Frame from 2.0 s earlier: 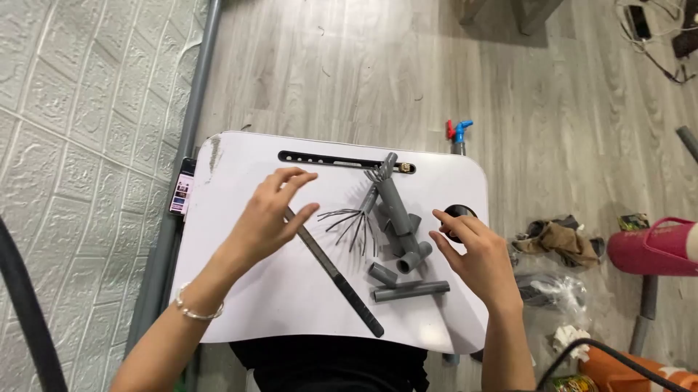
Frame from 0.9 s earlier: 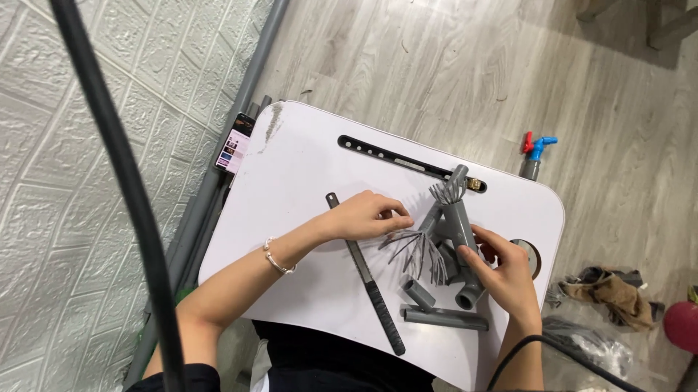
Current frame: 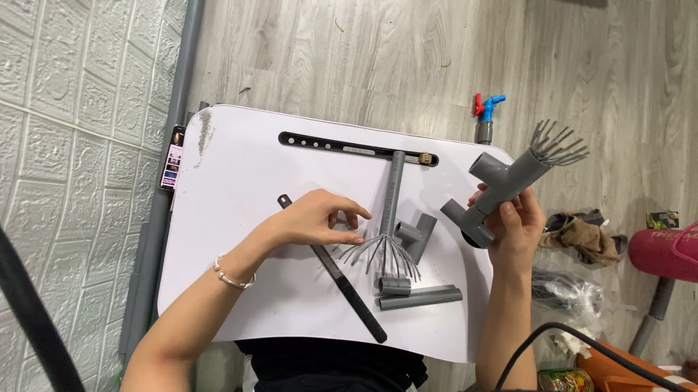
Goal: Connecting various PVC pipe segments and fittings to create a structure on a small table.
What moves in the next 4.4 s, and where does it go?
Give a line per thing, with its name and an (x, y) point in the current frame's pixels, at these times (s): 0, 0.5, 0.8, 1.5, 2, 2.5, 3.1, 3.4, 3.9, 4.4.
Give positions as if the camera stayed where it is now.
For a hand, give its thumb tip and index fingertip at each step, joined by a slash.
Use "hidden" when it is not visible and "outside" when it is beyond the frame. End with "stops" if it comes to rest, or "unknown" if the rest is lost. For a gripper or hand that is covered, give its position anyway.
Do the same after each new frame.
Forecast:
gray pipe with small claw-like fringed end: (540, 158) (510, 183) (507, 186) (520, 183) (524, 184) (595, 97) (388, 27) outside outside outside
large gray PVC tee fitting: (510, 180) (486, 181) (486, 182) (494, 181) (497, 182) (549, 136) (407, 74) (369, 47) (401, 57) (663, 17)
gray PVC tee fitting: (468, 222) (453, 190) (455, 191) (452, 190) (453, 189) (484, 229) (449, 176) (422, 143) (435, 157) (563, 130)
left hand: (358, 240)/(369, 218) (361, 223)/(367, 209) (362, 220)/(368, 209) (360, 221)/(366, 209) (361, 219)/(367, 208) (393, 161)/(402, 118) (416, 96)/(391, 110) (376, 68)/(357, 87) (386, 108)/(376, 39) (299, 160)/(326, 183)
right hand: (507, 207)/(508, 175) (465, 197)/(480, 173) (455, 204)/(474, 180) (462, 196)/(474, 178) (470, 191)/(501, 159) (526, 172)/(596, 100) (527, 169)/(525, 115) (454, 193)/(499, 122) (425, 157)/(425, 120) (579, 127)/(563, 98)

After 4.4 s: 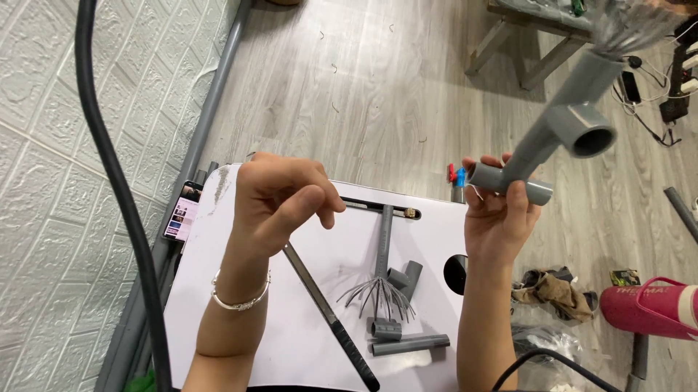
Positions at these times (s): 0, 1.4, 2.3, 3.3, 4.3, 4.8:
gray pipe with small claw-like fringed end: (603, 57) (399, 144) (381, 215) (389, 246) (337, 228) (329, 227)
large gray PVC tee fitting: (569, 109) (425, 177) (396, 229) (396, 229) (393, 240) (394, 239)
gray PVC tee fitting: (509, 183) (468, 220) (547, 202) (439, 238) stops
gray pipe with wide splayed fringed end: (383, 259) (383, 259) (383, 259) (383, 259) (337, 264) (341, 269)
left hand: (322, 193)/(337, 213) (410, 217)/(410, 140) (369, 252)/(352, 251) (382, 260)/(379, 233) (304, 246)/(329, 245) (314, 234)/(323, 212)
right hand: (520, 181)/(508, 161) (477, 226)/(454, 198) (529, 204)/(532, 177) (436, 226)/(440, 220) (420, 236)/(402, 223) (420, 227)/(403, 217)

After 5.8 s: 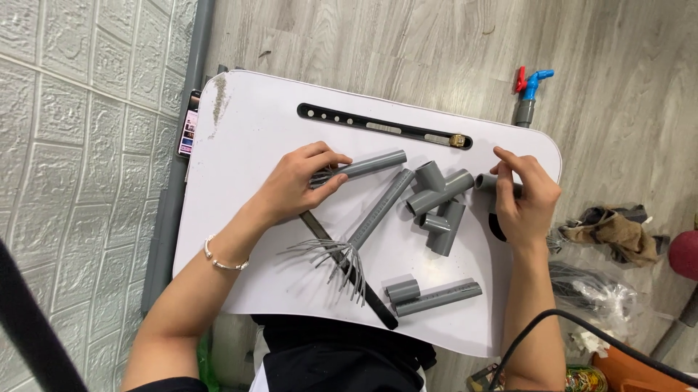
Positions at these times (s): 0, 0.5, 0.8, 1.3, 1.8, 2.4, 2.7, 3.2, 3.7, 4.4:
black smartphone: hidden (534, 314) (530, 304) (523, 309) (567, 306) (571, 307) (533, 326) (547, 343) stops
clear plastic bag of gray fittings: (591, 289) (591, 289) (591, 289) (591, 289) (591, 289) (591, 289) (591, 289) (591, 289) (601, 286) (616, 262)
left hand: (345, 177)/(350, 165) (350, 172)/(357, 159) (354, 165)/(359, 153) (355, 167)/(359, 156) (356, 165)/(360, 154) (357, 166)/(361, 153) (356, 167)/(360, 155) stops
right hand: (503, 171)/(497, 149) (585, 243)/(588, 225) (512, 307)/(533, 302) (496, 314)/(526, 318) (518, 307)/(565, 313) (512, 306)/(552, 316) (491, 321)/(510, 328) (506, 321)/(535, 330) (585, 274)/(644, 305) (593, 283)/(610, 262)

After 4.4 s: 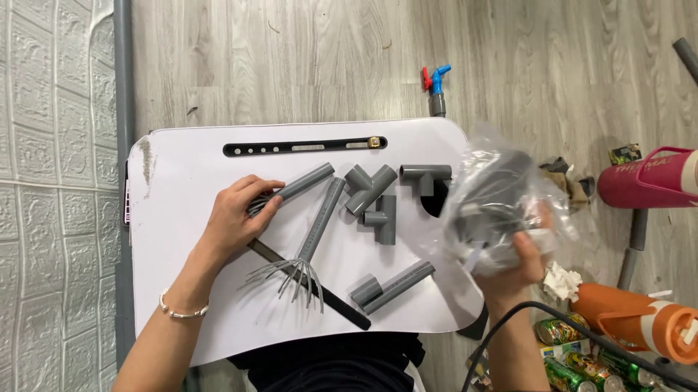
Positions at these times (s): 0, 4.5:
clear plastic bag of gray fittings: (502, 207) (534, 238)
right hand: (505, 232)/(512, 211) (521, 226)/(579, 235)

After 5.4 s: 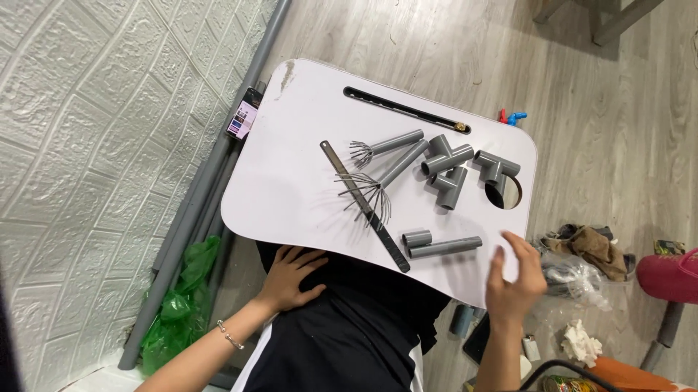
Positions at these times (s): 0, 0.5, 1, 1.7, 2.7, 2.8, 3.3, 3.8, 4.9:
gray pipe with wide splayed fringed end: (390, 175) (386, 182) (393, 165) (308, 139) (342, 122) stops
smartphone with bright lit screen: (244, 114) (244, 114) (244, 114) (244, 114) (261, 117) (260, 118) (245, 127) (216, 210) (210, 224)
left hand: (324, 287)/(327, 260) (326, 287)/(328, 263) (325, 285)/(327, 265) (300, 297)/(309, 284) (251, 125)/(242, 124) (245, 124)/(240, 123) (240, 136)/(234, 134) (208, 226)/(205, 220) (195, 239)/(200, 231)
right hand: (500, 248)/(506, 233) (391, 184)/(389, 171) (402, 197)/(405, 162) (321, 147)/(316, 131) (357, 136)/(352, 126) (358, 137)/(353, 127) (356, 136)/(353, 123) (351, 136)/(345, 125) (354, 134)/(347, 122)

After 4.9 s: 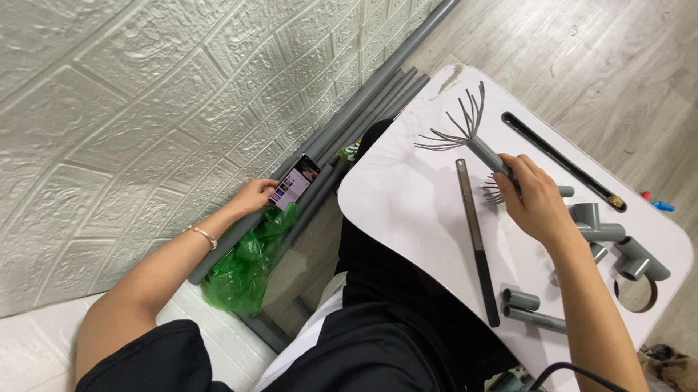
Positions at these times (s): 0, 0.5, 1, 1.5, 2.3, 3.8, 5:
gray pipe with wide splayed fringed end: (483, 151) (457, 144) (464, 126) (482, 98) (562, 85) (592, 105) (451, 143)
smartphone with bright lit screen: (293, 183) (267, 205) (253, 222) stops
small white lap table: (513, 223) (513, 223) (513, 223) (508, 226) (523, 228) (523, 220) (527, 208)
left hand: (273, 190)/(277, 183) (243, 211)/(249, 214) (227, 224)/(227, 221) (344, 187)/(345, 192) (368, 179)/(367, 176) (366, 175)/(365, 172) (364, 172)/(365, 169)
right hand: (499, 175)/(496, 159) (480, 156)/(479, 142) (480, 143)/(478, 129) (498, 119)/(500, 105) (563, 114)/(568, 101) (589, 133)/(599, 118) (480, 148)/(481, 136)

